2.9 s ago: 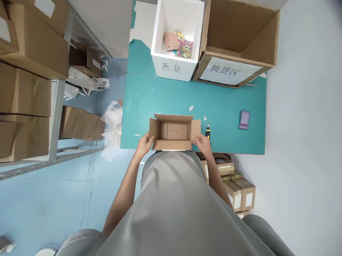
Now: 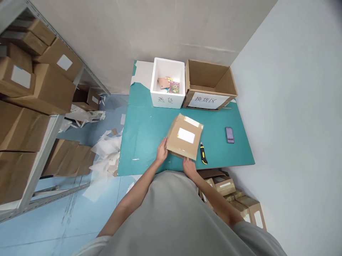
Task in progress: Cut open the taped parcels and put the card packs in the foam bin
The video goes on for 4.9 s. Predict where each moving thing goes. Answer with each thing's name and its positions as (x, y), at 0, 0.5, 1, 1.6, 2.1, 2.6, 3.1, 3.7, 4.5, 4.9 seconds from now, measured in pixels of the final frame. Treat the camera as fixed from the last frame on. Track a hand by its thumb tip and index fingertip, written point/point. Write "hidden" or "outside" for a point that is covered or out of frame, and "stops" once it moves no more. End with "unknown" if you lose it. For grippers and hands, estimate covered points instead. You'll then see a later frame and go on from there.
empty cardboard box: (184, 137) (167, 141) (166, 145) (210, 205) outside outside outside stops
left hand: (167, 149)/(165, 137) (159, 161)/(161, 152) (151, 148)/(148, 150) (193, 183)/(190, 177) outside/(180, 240) outside outside outside (202, 188)/(200, 183) (216, 191)/(212, 188)
right hand: (184, 162)/(183, 158) (188, 148)/(189, 146) (183, 144)/(186, 144) outside/(216, 248) outside outside outside outside (212, 203)/(215, 201) (215, 209)/(217, 210)

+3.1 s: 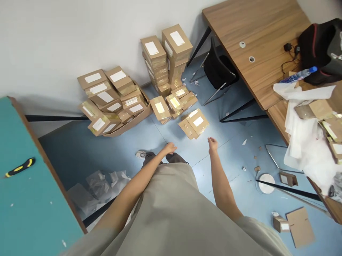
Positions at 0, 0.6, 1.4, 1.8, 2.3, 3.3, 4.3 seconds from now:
large taped parcel: (160, 109) (160, 109) (160, 109) (160, 109) (160, 109) (160, 109) (150, 105)
left hand: (175, 139)/(175, 138) (111, 155)/(113, 156) outside/(9, 184) (34, 149)/(43, 150) (61, 127)/(68, 128) (154, 123)/(153, 124) (151, 115)/(150, 114)
right hand: (208, 137)/(210, 138) (133, 141)/(134, 141) (52, 148)/(52, 143) (87, 128)/(89, 125) (132, 131)/(134, 131) (167, 111)/(169, 111) (158, 108)/(163, 106)

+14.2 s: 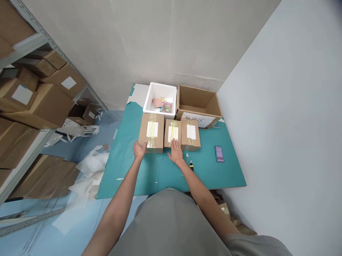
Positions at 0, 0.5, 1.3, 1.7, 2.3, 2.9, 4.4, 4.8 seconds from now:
long narrow taped parcel: (173, 134) (172, 157) (153, 170) (151, 173) (152, 170) (158, 175) (160, 177) (160, 178)
left hand: (146, 142)/(137, 139) (175, 145)/(175, 142) (136, 170)/(136, 168) (131, 180)/(126, 176) (139, 188)/(137, 181) (140, 189)/(140, 186) (144, 188)/(144, 186) (140, 186)/(142, 185)
right hand: (168, 154)/(172, 142) (168, 179)/(171, 173) (173, 176)/(178, 169) (167, 179)/(166, 174) (165, 180)/(166, 174) (176, 184)/(175, 181) (174, 184)/(174, 181) (180, 183)/(177, 183)

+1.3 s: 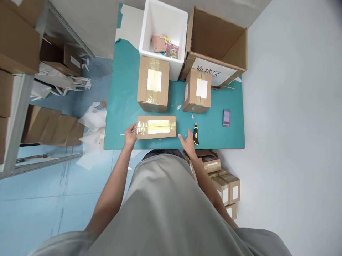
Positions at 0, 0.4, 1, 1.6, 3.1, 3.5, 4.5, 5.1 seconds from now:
long narrow taped parcel: (156, 127) (154, 129) (155, 128) (161, 132) (164, 134) (163, 135) (163, 137) (169, 136)
left hand: (137, 125)/(138, 124) (133, 134)/(128, 130) (143, 142)/(140, 136) (143, 143)/(143, 140) (148, 142)/(148, 141) (144, 141)/(145, 140) (143, 137)/(143, 138) (150, 138)/(149, 137)
right hand: (177, 134)/(182, 128) (172, 136)/(170, 132) (169, 137)/(169, 132) (180, 141)/(178, 139) (178, 141)/(178, 139) (183, 141)/(180, 141) (181, 137)/(180, 138) (186, 142)/(185, 139)

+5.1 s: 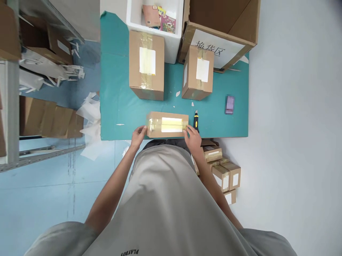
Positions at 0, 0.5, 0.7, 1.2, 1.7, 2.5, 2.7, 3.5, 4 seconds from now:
large taped parcel: (147, 65) (147, 65) (147, 65) (147, 65) (147, 65) (147, 65) (147, 65) (150, 66) (177, 71)
long narrow taped parcel: (168, 125) (183, 128) (174, 126) (146, 127) (139, 128) (163, 121) (162, 119) (165, 123) (165, 123)
left hand: (148, 127)/(147, 127) (171, 137)/(171, 128) (160, 132)/(159, 126) unknown
right hand: (185, 131)/(184, 128) (197, 130)/(193, 129) (192, 129)/(192, 127) (155, 136)/(151, 129) (132, 144)/(129, 131) (180, 132)/(182, 132) (179, 131)/(182, 131) (202, 86)/(208, 84) (201, 96)/(209, 96)

